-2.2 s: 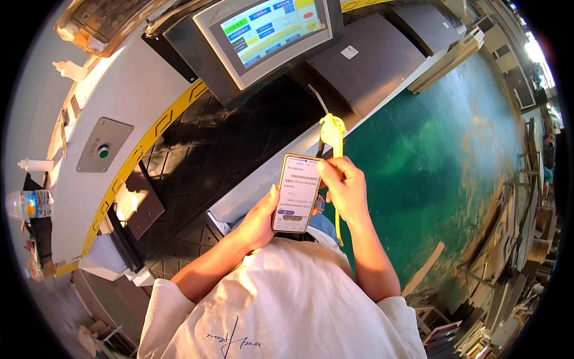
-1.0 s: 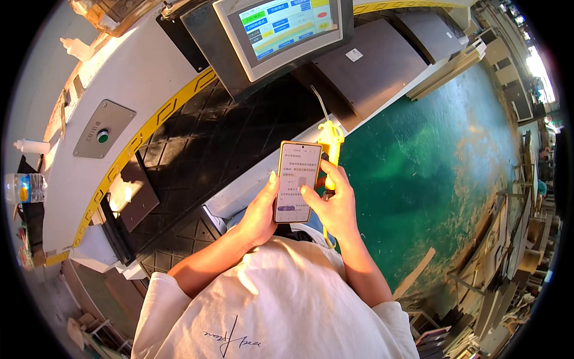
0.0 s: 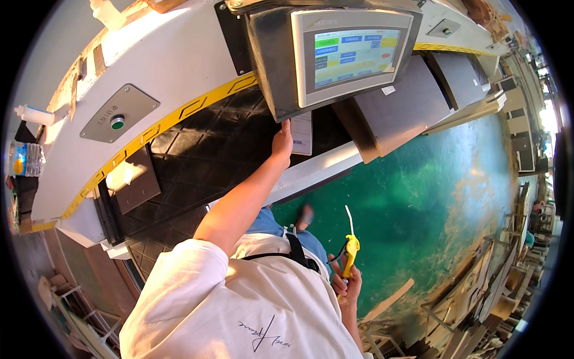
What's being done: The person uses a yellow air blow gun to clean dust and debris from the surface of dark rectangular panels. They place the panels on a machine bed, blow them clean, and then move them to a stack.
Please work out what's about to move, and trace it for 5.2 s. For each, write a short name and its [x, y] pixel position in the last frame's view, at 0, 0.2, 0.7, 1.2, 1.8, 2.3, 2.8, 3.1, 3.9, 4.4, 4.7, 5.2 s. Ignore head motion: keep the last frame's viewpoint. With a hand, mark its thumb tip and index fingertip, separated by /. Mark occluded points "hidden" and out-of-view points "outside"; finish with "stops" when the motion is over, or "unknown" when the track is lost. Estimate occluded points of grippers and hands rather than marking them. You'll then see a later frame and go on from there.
yellow air blow gun: [352, 248] [351, 241] [291, 237] [256, 230] [262, 221] [282, 200] [264, 236] [265, 233] [273, 222] [261, 207] [206, 192] [175, 178]
dark brown rectangular panel: [133, 178] [133, 178] [138, 177] [155, 198] [164, 189] [168, 187] [167, 189] [168, 188] [141, 180] [133, 175] stops
left hand: [283, 118]/[294, 131] [257, 136]/[256, 132] [164, 181]/[149, 174] [191, 220]/[170, 205] [195, 229]/[185, 211] [203, 225]/[189, 210] [203, 224]/[189, 209] [199, 222]/[189, 209] [178, 196]/[157, 187] [161, 190]/[138, 181] stops
right hand: [355, 266]/[345, 254] [363, 255]/[340, 246] [308, 236]/[306, 255] [272, 230]/[262, 235] [277, 219]/[279, 231] [284, 217]/[281, 226] [277, 232]/[273, 239] [278, 233]/[274, 239] [281, 244]/[271, 233] [270, 241]/[257, 220] [213, 242]/[201, 202] [184, 236]/[178, 197]

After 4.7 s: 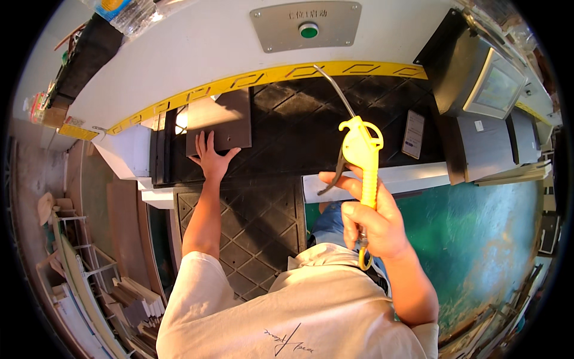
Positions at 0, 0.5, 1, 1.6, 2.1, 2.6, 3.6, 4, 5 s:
yellow air blow gun: [362, 151] [344, 121] [361, 230] [373, 228] [388, 213] [392, 221] [398, 216] [396, 234] [411, 235]
left hand: [238, 150]/[212, 131] [236, 150]/[209, 131] [233, 150]/[207, 133] [258, 150]/[231, 148] [413, 173]/[425, 145] unknown
right hand: [350, 209]/[345, 162] [330, 190]/[332, 144] [368, 246]/[358, 248] [374, 249]/[359, 250] [390, 241]/[376, 224] [389, 254]/[378, 230] [395, 246]/[385, 224] [411, 247]/[388, 246] [416, 252]/[395, 245]

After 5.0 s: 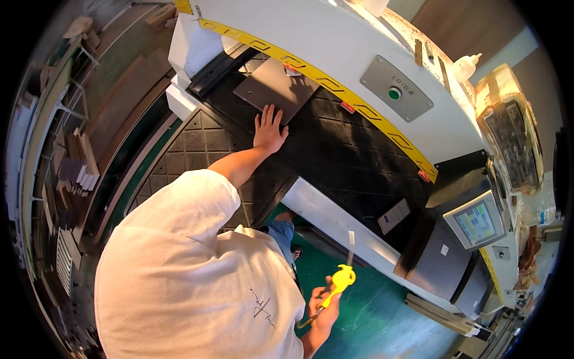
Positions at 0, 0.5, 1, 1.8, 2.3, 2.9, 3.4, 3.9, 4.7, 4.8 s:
yellow air blow gun: [342, 279] [326, 288] [355, 292] [334, 298] [352, 286] [357, 258] [342, 223] [331, 209] [400, 302] [398, 319]
dark brown rectangular panel: [276, 90] [276, 90] [276, 90] [276, 90] [276, 90] [275, 90] [271, 162] [262, 183] [388, 238] [415, 249]
right hand: [338, 293]/[324, 279] [334, 298]/[319, 287] [349, 305]/[336, 292] [339, 307]/[325, 296] [350, 295]/[337, 285] [360, 270]/[342, 258] [338, 234]/[337, 237] [324, 219]/[329, 219] [383, 298]/[381, 296] [387, 317]/[386, 315]

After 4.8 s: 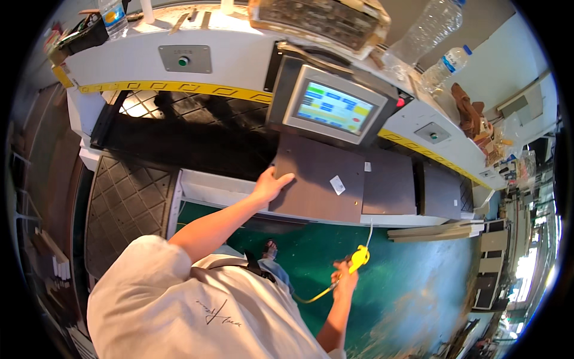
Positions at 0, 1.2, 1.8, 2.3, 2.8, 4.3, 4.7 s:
yellow air blow gun: [359, 258] [147, 290] [70, 284] [39, 267] hidden [71, 310] [95, 312]
dark brown rectangular panel: [317, 180] hidden hidden hidden hidden [376, 181] [376, 181]
brown triangular panel: hidden [35, 254] [35, 254] [35, 254] [37, 252] [57, 243] [80, 230]
left hand: [291, 176]/[286, 173] [133, 316]/[135, 313] [78, 289]/[81, 285] [55, 283]/[57, 285] [43, 266]/[46, 271] [70, 258]/[75, 268] [93, 247]/[100, 258]
right hand: [343, 261]/[343, 260] [175, 284]/[173, 287] [78, 279]/[78, 281] [44, 267]/[47, 266] [40, 272]/[43, 273] [87, 319]/[93, 316] [114, 325]/[119, 325]

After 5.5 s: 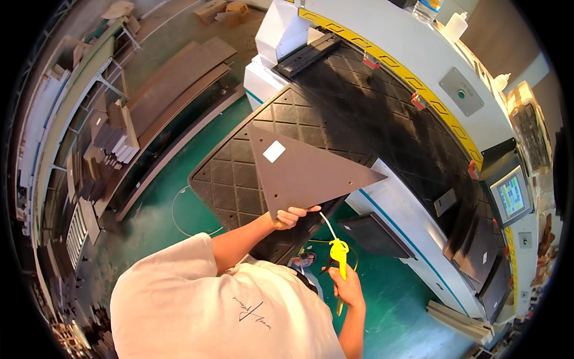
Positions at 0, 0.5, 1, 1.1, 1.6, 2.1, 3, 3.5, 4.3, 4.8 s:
yellow air blow gun: [339, 252] [359, 181] [218, 198] [219, 196] [226, 192] stops
brown triangular panel: [301, 172] [305, 166] [305, 166] [305, 166] [305, 166] [302, 158] [298, 166] [296, 170] stops
thin metal scraper blade: hidden hidden [487, 84] [487, 84] [465, 173] [397, 219] [385, 188] [392, 188] [386, 187] [385, 186]
left hand: [297, 192]/[319, 210] [297, 222]/[307, 219] [243, 215]/[242, 216] [242, 219]/[240, 222] [303, 173]/[292, 173] [357, 182]/[365, 161] unknown
right hand: [330, 272]/[330, 265] [339, 205]/[333, 198] [488, 109]/[494, 102] [487, 102]/[491, 94] [474, 180]/[475, 180] [398, 208]/[396, 206] [380, 188]/[378, 187] [386, 191]/[385, 190] [383, 187]/[381, 187] [383, 187]/[381, 186]

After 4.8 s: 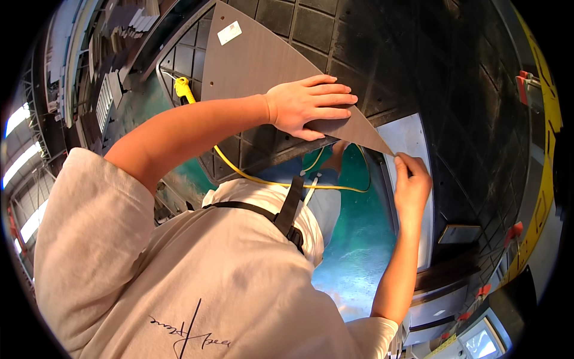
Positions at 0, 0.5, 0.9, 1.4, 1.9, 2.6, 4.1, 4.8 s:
brown triangular panel: [266, 77] [266, 77] [266, 77] [266, 77] [265, 76] [258, 70] [327, 56] [321, 55]
thin metal scraper blade: [402, 164] [403, 164] [406, 177] [410, 160] [411, 169] [360, 200] [377, 201] [377, 205]
right hand: [400, 160]/[401, 156] [398, 158]/[399, 154] [396, 169]/[397, 165] [405, 157]/[405, 155] [409, 166]/[409, 162] [374, 182]/[369, 182] [378, 194]/[379, 189] [375, 196]/[377, 193]

